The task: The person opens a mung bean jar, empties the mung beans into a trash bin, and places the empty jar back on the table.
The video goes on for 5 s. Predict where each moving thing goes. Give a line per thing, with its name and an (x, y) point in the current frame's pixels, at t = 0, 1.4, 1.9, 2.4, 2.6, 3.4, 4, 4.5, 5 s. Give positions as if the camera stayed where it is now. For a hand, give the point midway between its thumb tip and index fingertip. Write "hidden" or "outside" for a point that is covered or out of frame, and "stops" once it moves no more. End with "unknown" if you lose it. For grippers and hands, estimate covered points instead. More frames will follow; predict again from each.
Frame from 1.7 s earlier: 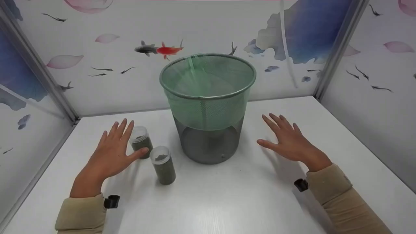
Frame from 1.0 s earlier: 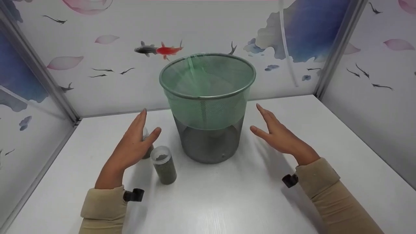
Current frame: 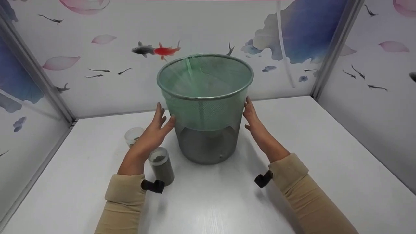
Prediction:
clear jar of mung beans: (162, 169) (162, 169) (162, 169) (162, 169) (162, 169) (162, 169) (163, 170) (163, 169) (175, 173)
clear plastic jar lid: (159, 156) (159, 156) (159, 156) (159, 156) (159, 156) (159, 156) (158, 157) (159, 156) (171, 160)
left hand: (171, 110) (180, 114) (180, 117) (181, 118) (180, 119) (157, 133) (176, 160) (176, 162) (188, 165)
right hand: (250, 100) (245, 104) (245, 107) stops

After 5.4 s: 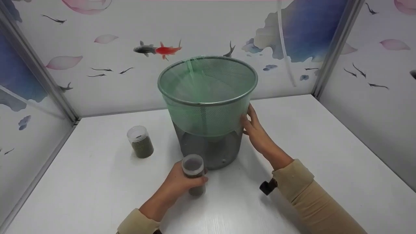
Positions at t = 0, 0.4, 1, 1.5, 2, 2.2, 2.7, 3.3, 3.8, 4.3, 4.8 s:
clear jar of mung beans: (195, 178) (206, 181) stops
clear plastic jar lid: (192, 164) (206, 167) stops
left hand: (209, 171) (220, 175) (219, 175) (221, 176) (221, 175) (220, 175) (221, 172) (220, 174) (221, 177) stops
right hand: (247, 107) (247, 107) (250, 105) (253, 121) (211, 161) (205, 165) (199, 166) (197, 167) (198, 169) (196, 171) (199, 167)

